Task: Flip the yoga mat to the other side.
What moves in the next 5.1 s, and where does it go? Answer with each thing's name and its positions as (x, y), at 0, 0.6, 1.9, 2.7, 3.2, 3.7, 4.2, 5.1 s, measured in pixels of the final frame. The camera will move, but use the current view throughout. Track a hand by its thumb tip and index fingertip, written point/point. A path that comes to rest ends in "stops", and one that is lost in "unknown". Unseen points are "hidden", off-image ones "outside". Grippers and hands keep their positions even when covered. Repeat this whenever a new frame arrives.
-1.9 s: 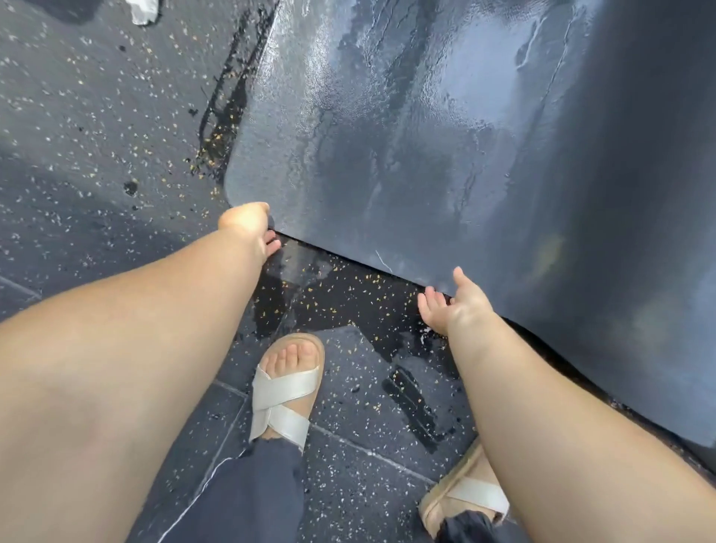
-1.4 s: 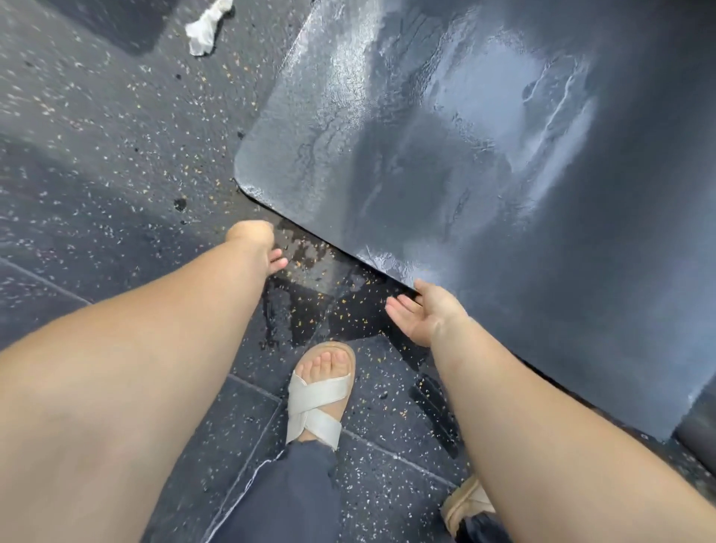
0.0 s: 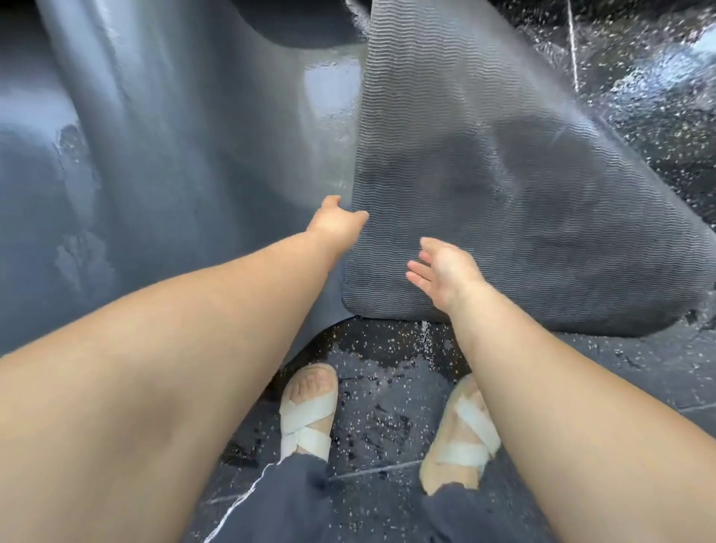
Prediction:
gray yoga mat: (246, 146) (291, 136) (430, 161) (538, 188) (501, 205) hidden hidden hidden
left hand: (362, 209)/(336, 193) (490, 189)/(496, 193) (451, 287)/(439, 293) (550, 311)/(540, 320) (461, 322)/(448, 327) (687, 264)/outside unknown
right hand: (420, 242)/(419, 242) (472, 267)/(496, 211) (571, 246)/(563, 255) (680, 279)/(662, 288) (596, 299)/(603, 300) outside unknown

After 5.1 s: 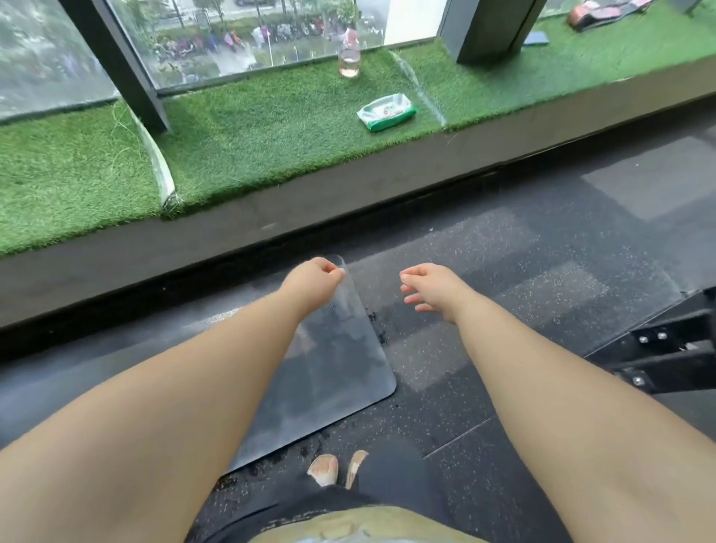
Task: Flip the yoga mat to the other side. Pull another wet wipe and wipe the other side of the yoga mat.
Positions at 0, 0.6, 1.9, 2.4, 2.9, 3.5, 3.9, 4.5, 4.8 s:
white wet wipe: hidden hidden hidden hidden hidden (385, 114) (396, 102) (413, 96) (403, 115)
left hand: (341, 267)/(338, 275) (428, 105)/(420, 114) (385, 121)/(374, 116) (385, 126)/(366, 105) (384, 124)/(371, 113) (384, 124)/(371, 115) (386, 125)/(371, 116) (391, 110)/(379, 101) (394, 133)/(386, 123)
right hand: (404, 276)/(399, 277) (462, 107)/(456, 113) (391, 124)/(384, 114) (379, 97)/(383, 99) (384, 120)/(386, 120) (384, 115)/(384, 114) (389, 106)/(388, 99) (405, 87)/(404, 86) (392, 120)/(398, 116)

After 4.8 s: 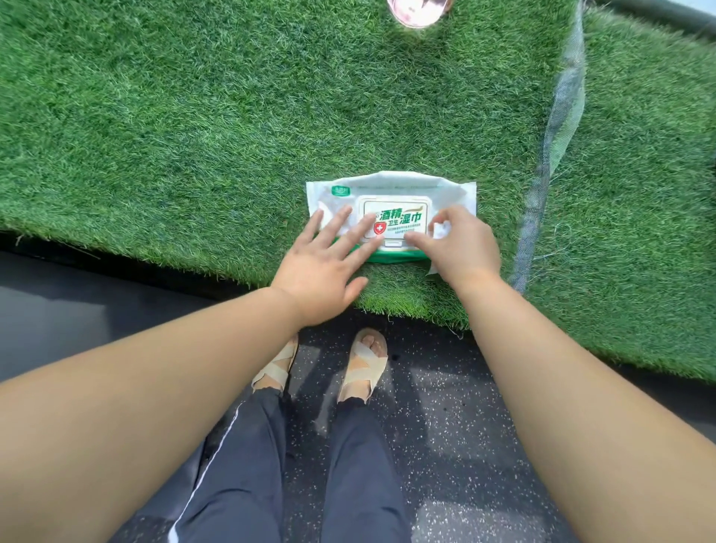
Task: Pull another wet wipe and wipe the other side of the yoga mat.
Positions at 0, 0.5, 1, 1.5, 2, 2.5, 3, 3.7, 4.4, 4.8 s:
white wet wipe: (440, 237) (415, 245) hidden hidden hidden hidden hidden hidden hidden hidden
left hand: (371, 275)/(383, 228) (385, 202)/(384, 200) unknown
right hand: (404, 231)/(430, 225) (405, 199)/(409, 198) unknown

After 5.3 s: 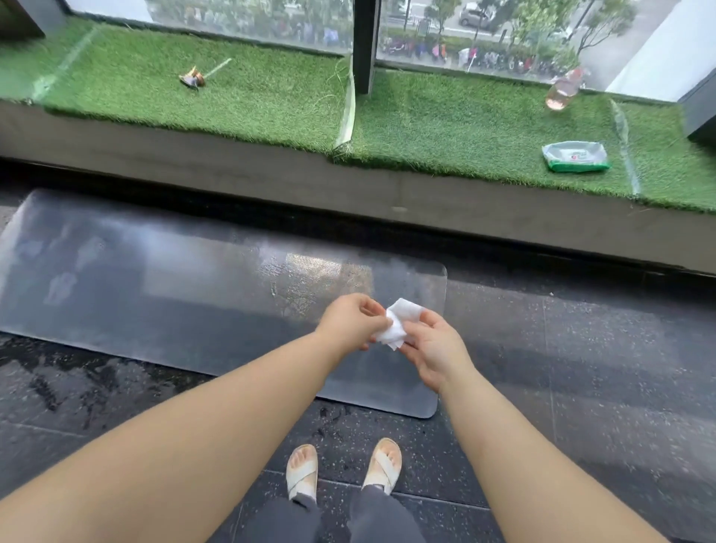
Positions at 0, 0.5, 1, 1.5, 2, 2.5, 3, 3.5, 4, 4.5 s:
white wet wipe: (398, 321) (386, 364) (407, 371) (380, 392) (385, 402) (403, 397) (403, 384) (410, 369) (413, 364) (413, 361)
left hand: (387, 320)/(385, 315) (378, 364)/(382, 358) (372, 383)/(376, 371) (367, 393)/(373, 374) (373, 393)/(377, 375) (375, 393)/(378, 374) (375, 392)/(378, 374) (379, 384)/(380, 362) (379, 385)/(379, 363) (381, 374)/(380, 356)
right hand: (398, 328)/(395, 311) (380, 369)/(379, 364) (407, 371)/(404, 367) (381, 394)/(381, 392) (388, 407)/(386, 402) (401, 402)/(401, 398) (402, 387)/(402, 384) (410, 372)/(409, 370) (414, 366)/(414, 363) (412, 362)/(413, 360)

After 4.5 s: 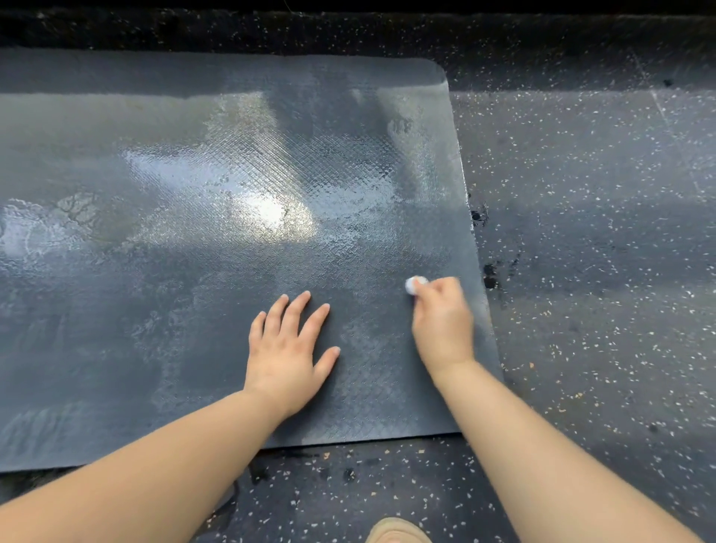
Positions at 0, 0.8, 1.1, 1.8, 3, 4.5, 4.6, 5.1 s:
white wet wipe: (415, 286) (412, 291) (425, 229) (420, 214) (450, 234) (435, 169) (437, 148) (431, 171)
left hand: (337, 342)/(324, 295) (361, 274)/(349, 233) (362, 273)/(348, 232) (363, 274)/(350, 231) (363, 275)/(349, 233) (368, 196)/(353, 171) stops
right hand: (414, 289)/(413, 285) (424, 294)/(412, 286) (429, 228)/(430, 230) (424, 219)/(419, 212) (453, 236)/(457, 238) (436, 169)/(430, 164) (436, 148)/(431, 142) (432, 171)/(425, 167)

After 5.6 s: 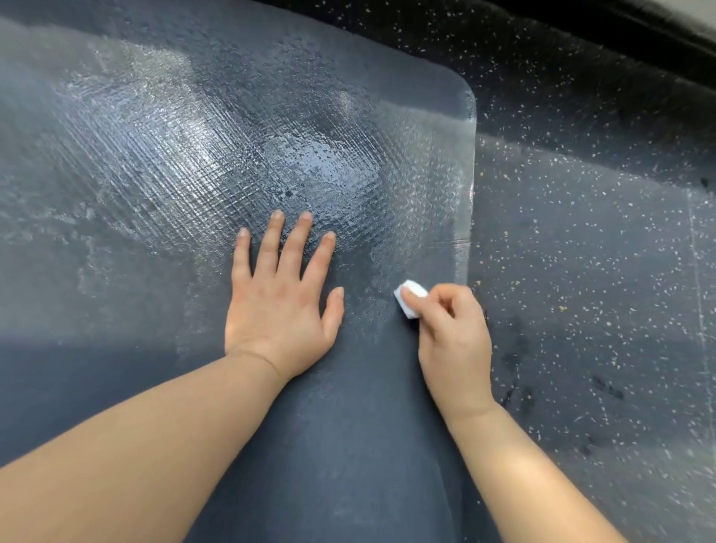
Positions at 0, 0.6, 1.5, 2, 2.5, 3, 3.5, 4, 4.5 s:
white wet wipe: (409, 298) (424, 187) (453, 89) (453, 125) (422, 86) (441, 121) (432, 73) (410, 66) (406, 135)
left hand: (339, 284)/(320, 234) (339, 283)/(324, 235) (317, 180)/(299, 149) (317, 180)/(299, 147) (317, 180)/(300, 147) (314, 180)/(298, 145) (314, 177)/(299, 145) (316, 177)/(300, 143) (313, 176)/(299, 132)
right hand: (418, 303)/(408, 293) (436, 198)/(423, 184) (458, 79)/(460, 82) (454, 125)/(448, 123) (423, 89)/(413, 83) (449, 123)/(437, 114) (439, 61)/(433, 65) (417, 61)/(406, 61) (412, 143)/(407, 136)

